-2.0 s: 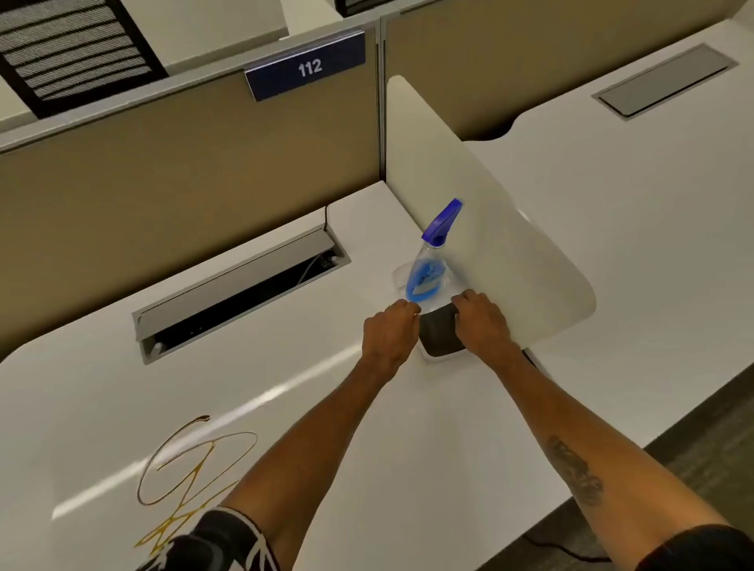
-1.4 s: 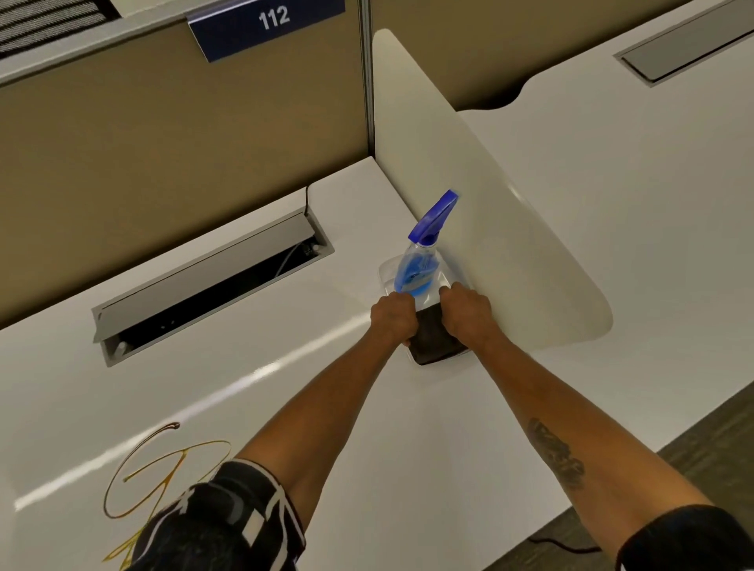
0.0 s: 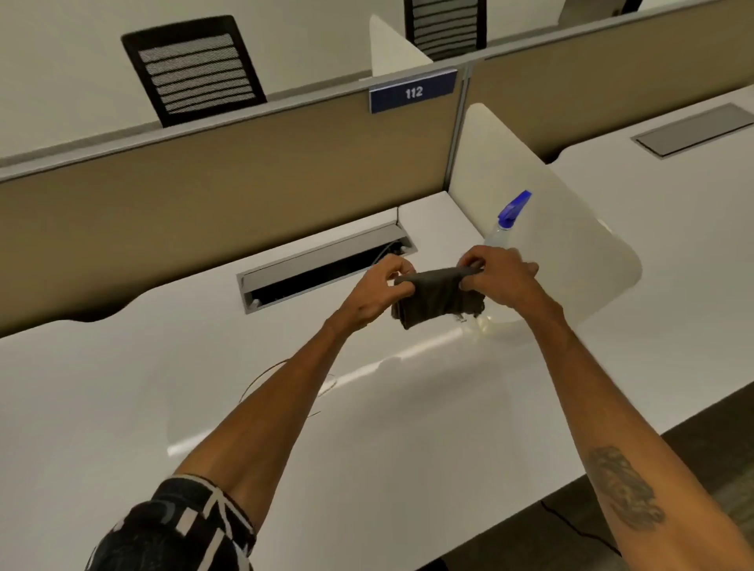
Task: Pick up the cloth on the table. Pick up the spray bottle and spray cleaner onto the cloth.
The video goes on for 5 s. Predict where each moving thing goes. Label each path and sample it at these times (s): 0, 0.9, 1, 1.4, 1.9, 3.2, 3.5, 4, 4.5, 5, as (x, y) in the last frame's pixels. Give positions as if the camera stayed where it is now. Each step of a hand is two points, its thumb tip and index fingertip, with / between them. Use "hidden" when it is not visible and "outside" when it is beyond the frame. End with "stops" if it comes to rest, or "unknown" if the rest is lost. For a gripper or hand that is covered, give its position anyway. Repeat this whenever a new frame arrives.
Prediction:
dark gray cloth: (437, 295) (260, 398) (257, 402) (249, 424) (251, 455) (362, 331) (371, 332) (361, 334) (280, 350) (176, 393)
blue spray bottle: (501, 233) (501, 233) (501, 233) (501, 233) (501, 233) (496, 243) (497, 245) (505, 226) (379, 318) (267, 493)
left hand: (413, 285)/(413, 283) (245, 375)/(278, 367) (237, 379)/(273, 360) (200, 388)/(265, 375) (230, 399)/(254, 427) (331, 308)/(364, 312) (340, 311)/(371, 312) (324, 313)/(361, 313) (232, 329)/(271, 331) (117, 379)/(175, 368)
right hand: (464, 278)/(462, 269) (264, 424)/(263, 386) (261, 436)/(255, 398) (244, 399)/(245, 383) (158, 409)/(153, 399) (479, 229)/(519, 222) (490, 222)/(507, 221) (498, 189)/(513, 188) (337, 272)/(336, 262) (181, 470)/(174, 455)

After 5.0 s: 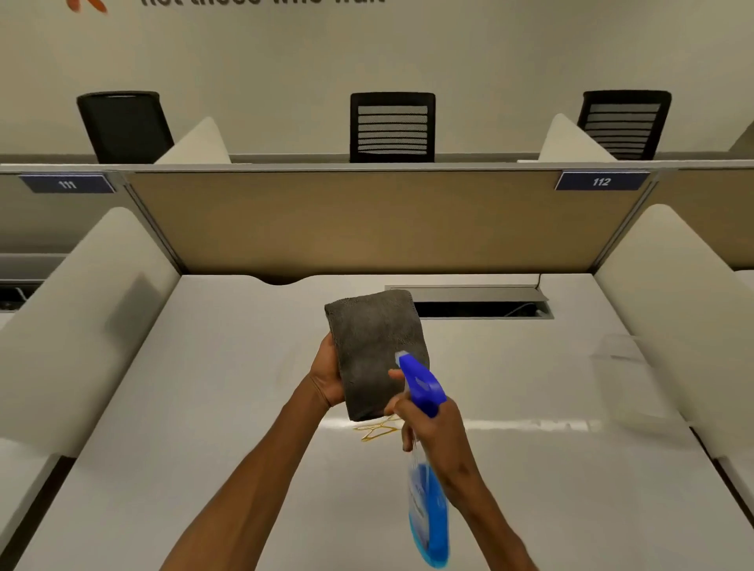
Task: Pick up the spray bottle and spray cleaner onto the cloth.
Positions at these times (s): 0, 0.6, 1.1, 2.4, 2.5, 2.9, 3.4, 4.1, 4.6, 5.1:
dark gray cloth: (376, 351) (346, 354) (337, 368) (330, 359) (328, 359) (329, 355) (331, 352) (352, 357) (359, 357) (407, 353)
blue spray bottle: (425, 459) (377, 524) (343, 517) (378, 507) (389, 506) (391, 532) (425, 540) (407, 532) (448, 523) (486, 520)
left hand: (343, 324)/(381, 332) (311, 323)/(349, 329) (304, 339)/(345, 347) (296, 326)/(334, 332) (294, 324)/(332, 331) (293, 322)/(329, 327) (295, 318)/(333, 323) (315, 322)/(353, 330) (323, 322)/(358, 329) (375, 315)/(411, 326)
right hand: (395, 402)/(395, 389) (352, 459)/(359, 452) (337, 432)/(343, 430) (364, 435)/(373, 439) (381, 430)/(388, 434) (372, 458)/(376, 461) (402, 461)/(405, 464) (381, 462)/(386, 462) (427, 455)/(431, 455) (458, 459)/(466, 461)

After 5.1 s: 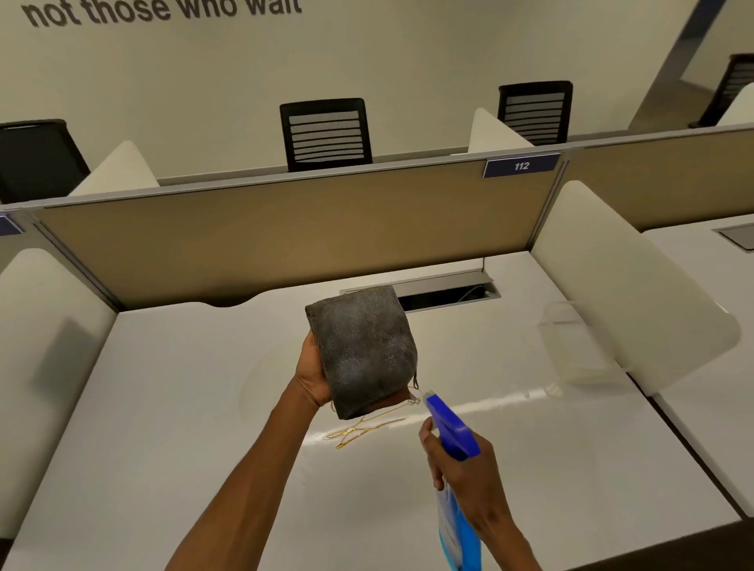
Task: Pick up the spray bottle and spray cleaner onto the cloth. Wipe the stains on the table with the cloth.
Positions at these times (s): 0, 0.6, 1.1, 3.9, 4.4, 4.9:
dark gray cloth: (364, 351) (429, 354) (485, 370) hidden hidden (449, 415)
blue spray bottle: (455, 492) (525, 440) (612, 390) (611, 382) stops
left hand: (328, 319)/(364, 323) (395, 322)/(430, 329) (452, 337)/(489, 346) unknown
right hand: (425, 442)/(432, 442) (523, 392)/(524, 378) (620, 351)/(634, 348) unknown

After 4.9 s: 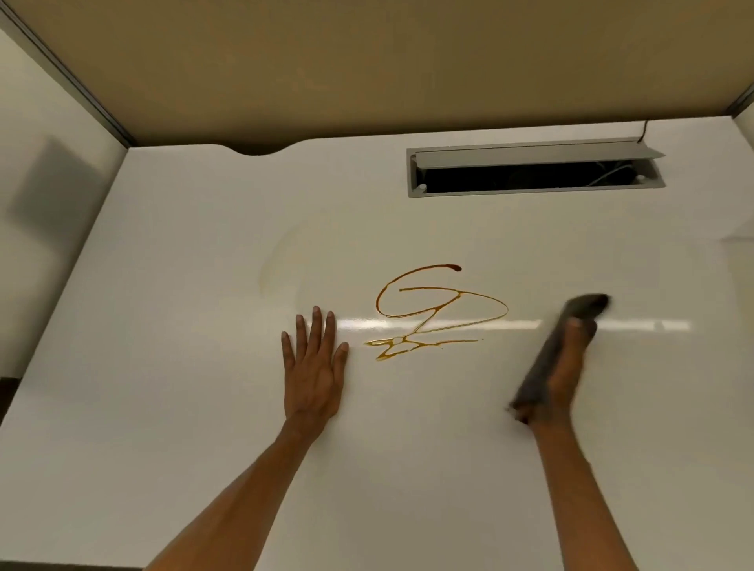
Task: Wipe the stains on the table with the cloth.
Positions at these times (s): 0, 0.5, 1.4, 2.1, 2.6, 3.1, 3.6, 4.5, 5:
dark gray cloth: (554, 352) (487, 282) (516, 304) (469, 438) (446, 357) (429, 500) (719, 477) (503, 504) (692, 406)
right hand: (545, 316)/(563, 301) (441, 259)/(464, 237) (474, 291)/(489, 256) (434, 431)/(436, 383) (403, 350)/(414, 315) (394, 484)/(409, 436) (674, 425)/(713, 404) (473, 476)/(497, 435) (652, 363)/(690, 346)

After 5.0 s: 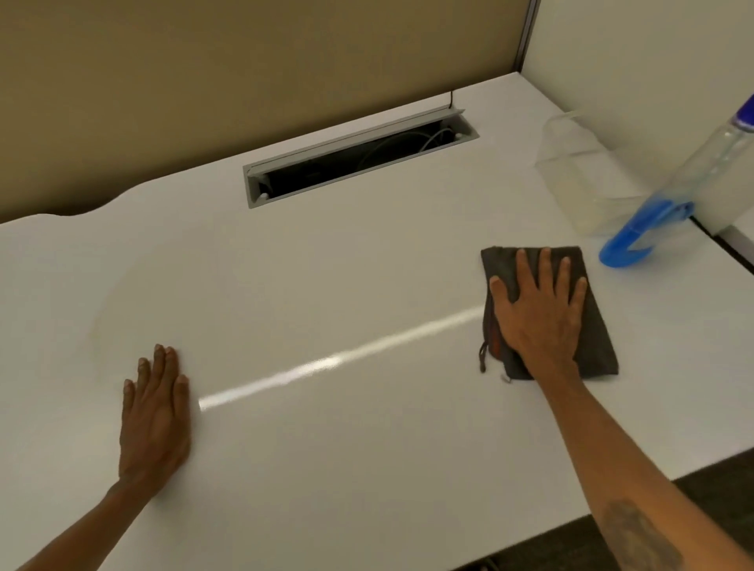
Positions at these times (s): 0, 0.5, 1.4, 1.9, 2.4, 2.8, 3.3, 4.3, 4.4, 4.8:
dark gray cloth: (545, 313) (477, 215) (235, 301) (245, 507) (343, 516) (574, 423) (250, 546) (536, 284) (522, 258) (451, 219)
right hand: (498, 285)/(527, 259) (430, 201)/(450, 177) (186, 318)/(185, 287) (166, 515)/(197, 449) (276, 511)/(296, 447) (518, 383)/(549, 344) (186, 569)/(200, 499) (487, 263)/(504, 233) (476, 244)/(492, 216) (407, 211)/(419, 185)

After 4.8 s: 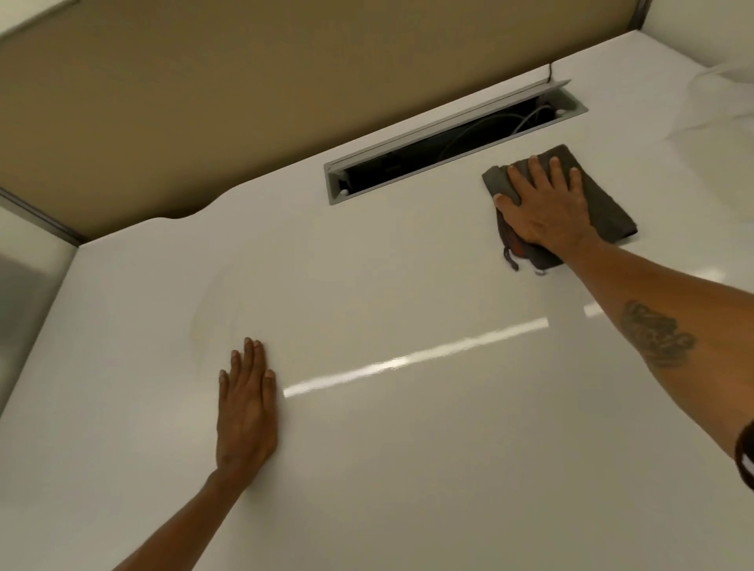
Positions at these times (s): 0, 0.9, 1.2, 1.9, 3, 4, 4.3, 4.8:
dark gray cloth: (556, 207) (315, 308) (354, 413) (575, 545) (619, 215) (247, 282) (245, 298) (399, 293)
right hand: (501, 200)/(516, 170) (271, 328)/(269, 296) (297, 419)/(302, 373) (501, 503)/(521, 435) (557, 205)/(570, 177) (208, 305)/(200, 285) (213, 325)/(198, 308) (349, 300)/(348, 268)

